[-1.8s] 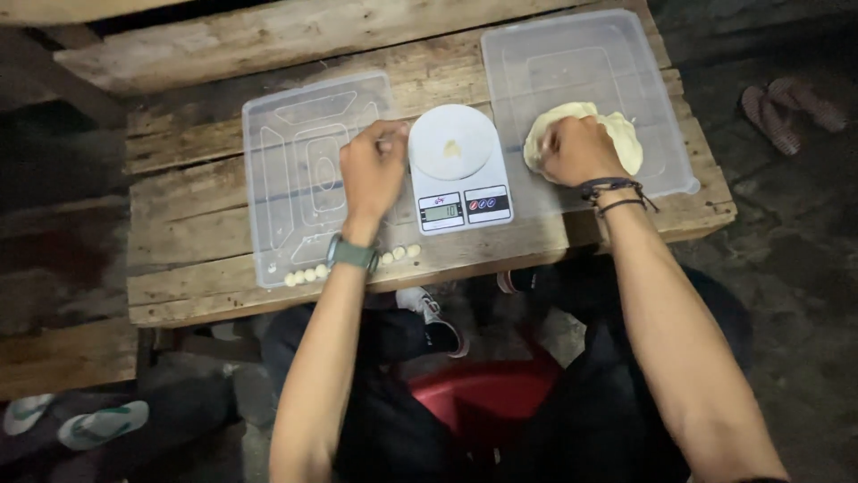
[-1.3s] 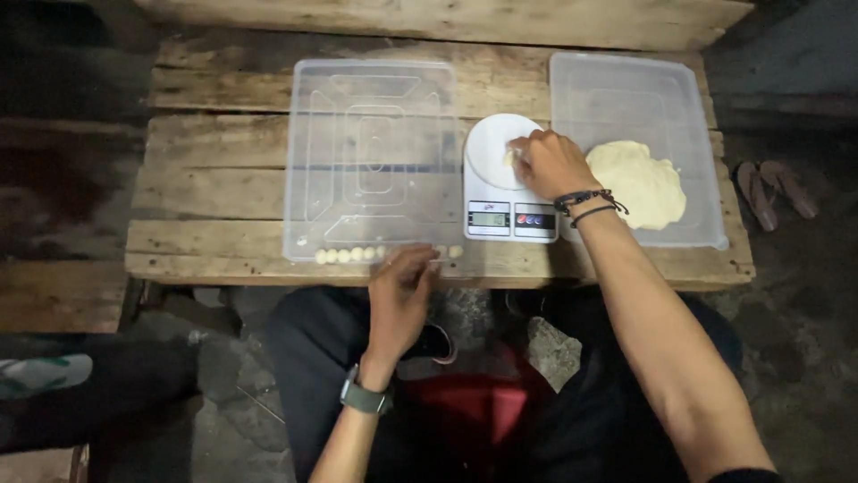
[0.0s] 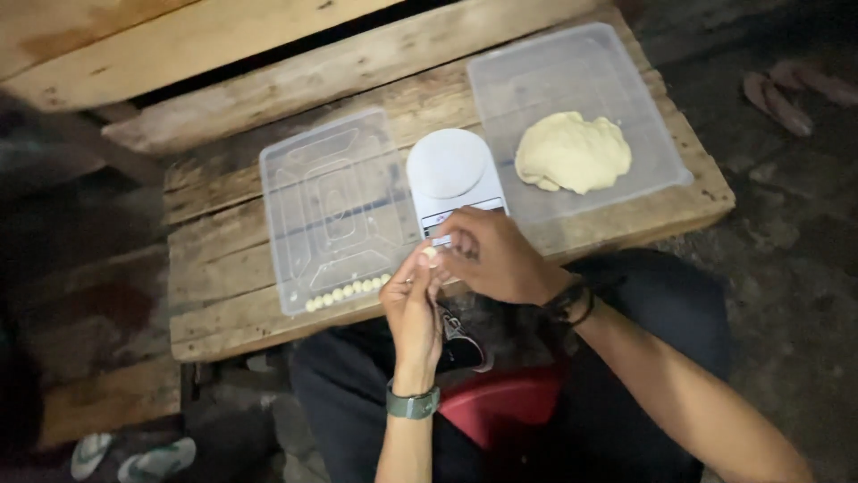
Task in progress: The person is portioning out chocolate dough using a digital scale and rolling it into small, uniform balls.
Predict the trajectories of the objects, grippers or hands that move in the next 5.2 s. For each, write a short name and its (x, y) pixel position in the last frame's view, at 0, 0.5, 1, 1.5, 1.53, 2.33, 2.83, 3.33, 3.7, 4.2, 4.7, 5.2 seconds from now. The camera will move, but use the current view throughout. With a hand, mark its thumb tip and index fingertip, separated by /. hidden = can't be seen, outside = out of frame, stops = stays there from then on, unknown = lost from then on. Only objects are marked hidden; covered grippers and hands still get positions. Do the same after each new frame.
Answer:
small pale dough ball: (429, 252) (408, 265) (375, 278) hidden hidden hidden hidden hidden hidden hidden hidden hidden
left hand: (426, 255)/(431, 239) (407, 266)/(428, 255) (393, 264)/(402, 246) (371, 253)/(416, 220) (376, 250)/(417, 216) (332, 317)/(379, 259) (323, 326)/(380, 260) (390, 303)/(393, 269) (381, 289)/(429, 237) (421, 280)/(464, 250) (382, 297)/(426, 248) (421, 296)/(446, 285)
right hand: (436, 257)/(438, 242) (420, 262)/(415, 257) (399, 277)/(389, 266) (411, 284)/(407, 280) (410, 288)/(407, 282) (377, 404)/(336, 326) (360, 442)/(328, 386) (389, 440)/(350, 359) (382, 415)/(395, 295) (376, 428)/(342, 335) (397, 471)/(328, 376) (399, 353)/(374, 281)

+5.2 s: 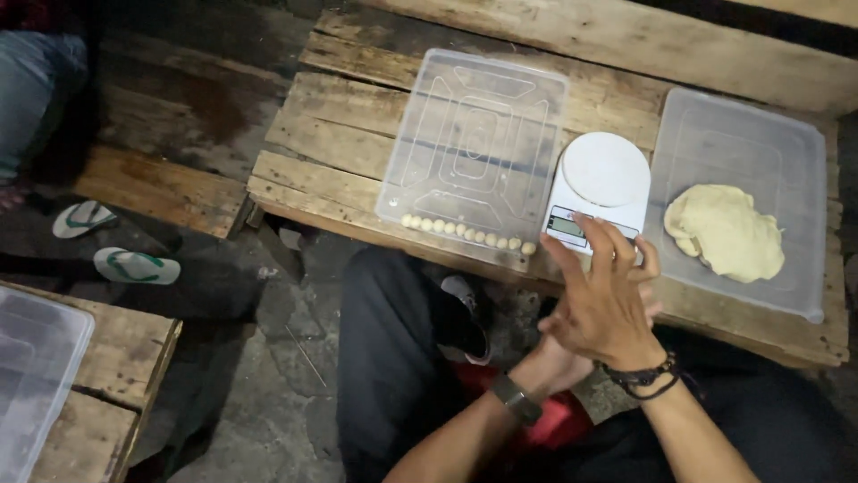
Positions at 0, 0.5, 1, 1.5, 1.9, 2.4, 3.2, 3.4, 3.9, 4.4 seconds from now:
small pale dough ball: hidden hidden hidden hidden hidden hidden (718, 193) (669, 163) (634, 169) (606, 174)
left hand: (543, 274)/(564, 277) (412, 242)/(422, 236) (383, 219)/(391, 197) (397, 226)/(398, 210) (403, 232)/(394, 200) (552, 302)/(549, 275) (536, 306)/(536, 291) (528, 315)/(534, 294) (527, 323)/(532, 310) (535, 343)/(540, 327)
right hand: (533, 315)/(545, 238) (732, 250)/(702, 216) (697, 238)/(675, 214) (644, 230)/(631, 212) (733, 192)/(741, 171) (675, 234)/(674, 222) (717, 202)/(717, 197) (664, 173)/(664, 162) (628, 176)/(615, 175) (674, 231)/(685, 206)

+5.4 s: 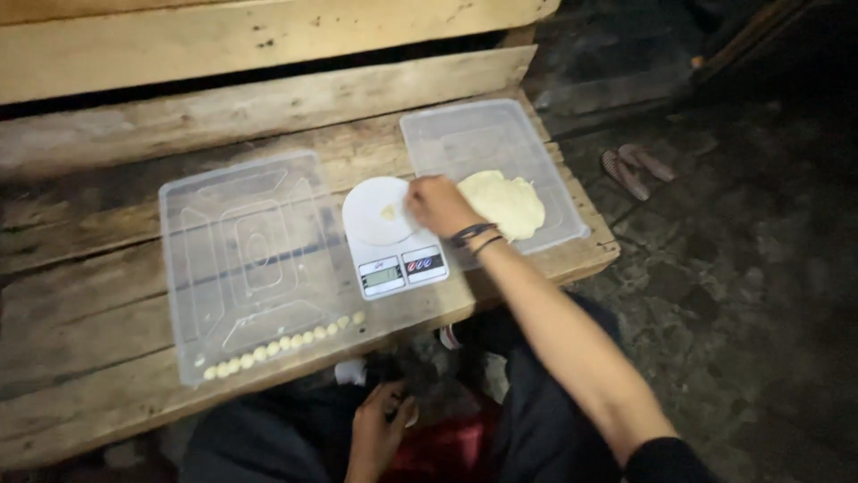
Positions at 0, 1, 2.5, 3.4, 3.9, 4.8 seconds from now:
small pale dough ball: (389, 212) hidden hidden hidden hidden (179, 387)
left hand: (411, 401)/(408, 391) (405, 398)/(403, 387) (294, 354)/(315, 346) (283, 358)/(334, 295) (374, 320)/(402, 288) (168, 391)/(185, 377)
right hand: (405, 201)/(414, 208) (392, 219)/(384, 220) (303, 374)/(284, 314) (350, 431)/(314, 353) (358, 481)/(307, 384) (411, 220)/(426, 223)

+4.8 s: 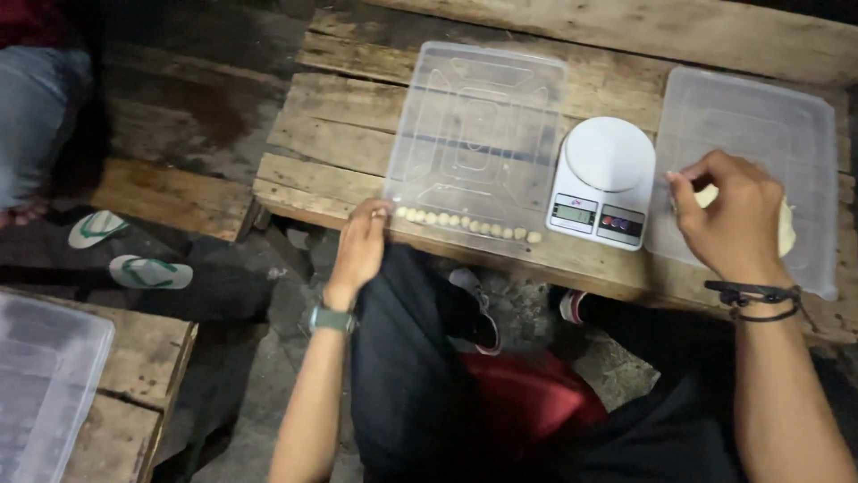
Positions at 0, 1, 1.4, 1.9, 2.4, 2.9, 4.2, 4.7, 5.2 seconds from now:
small pale dough ball: hidden hidden hidden (754, 159) (634, 147) (615, 146) (603, 157) stops
left hand: (380, 209)/(390, 207) (398, 225)/(391, 189) (424, 252)/(420, 231) (410, 278)/(411, 264) (415, 276)/(416, 271) stops
right hand: (669, 175)/(684, 186) (693, 214)/(721, 189) (699, 213)/(692, 199) (749, 169)/(738, 177) (642, 152)/(625, 149) (622, 164)/(604, 156) (635, 137)/(639, 130) (679, 220)/(696, 196) (714, 198)/(702, 206)

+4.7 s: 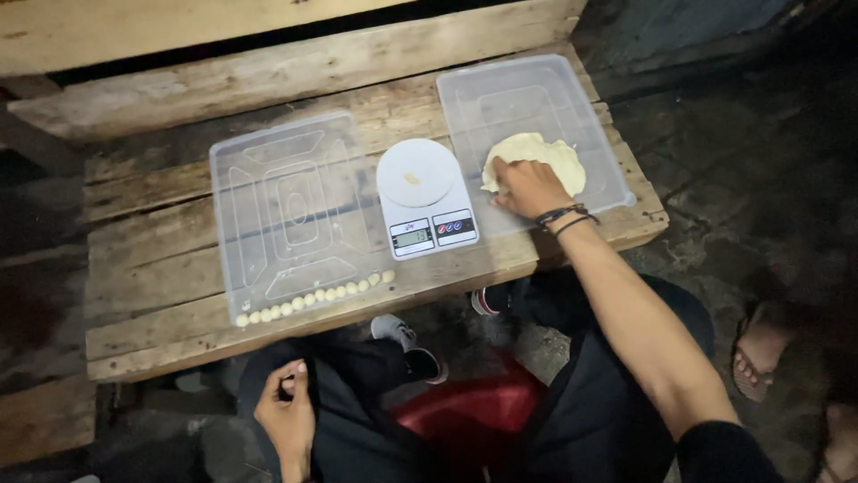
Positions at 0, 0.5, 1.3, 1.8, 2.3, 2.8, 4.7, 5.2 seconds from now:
small pale dough ball: (413, 178) (413, 178) (385, 247) (356, 318) (388, 313) (386, 320) hidden hidden
left hand: (298, 365)/(300, 363) (297, 368)/(300, 365) (289, 374)/(291, 367) (356, 349)/(371, 327) (384, 318)/(383, 302) (388, 330)/(382, 296) (399, 336)/(359, 347) (328, 357)/(384, 290)
right hand: (498, 199)/(499, 175) (507, 173)/(504, 182) (417, 181)/(416, 184) (373, 319)/(352, 329) (400, 312)/(382, 283) (393, 316)/(391, 314) (376, 416)/(367, 334) outside/(342, 411)

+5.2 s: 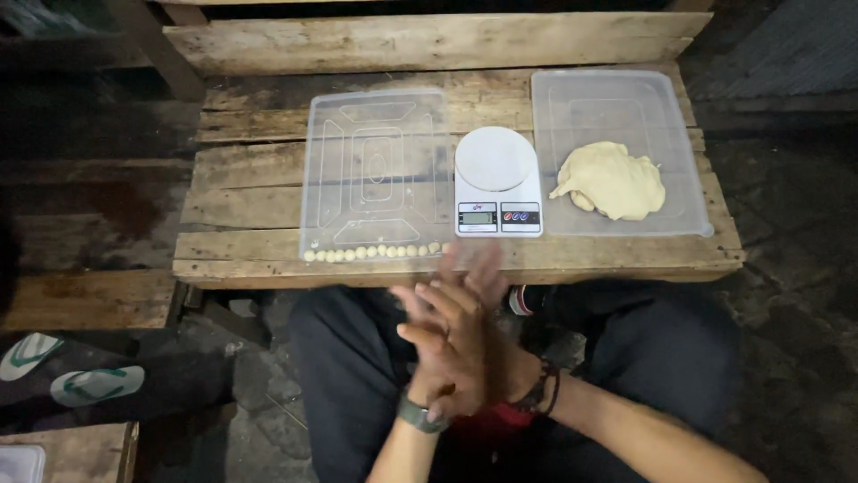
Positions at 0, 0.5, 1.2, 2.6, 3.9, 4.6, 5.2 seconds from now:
left hand: (393, 287)/(455, 241) (365, 286)/(441, 238) (448, 297)/(493, 268) (437, 296)/(486, 266) (440, 232)/(441, 228) (466, 303)/(473, 300) (480, 348)/(481, 348)
right hand: (436, 415)/(401, 331) (434, 405)/(395, 326) (417, 422)/(378, 345) (426, 422)/(387, 333) (582, 182)/(578, 204) (652, 137)/(663, 157) (556, 187)/(555, 189)

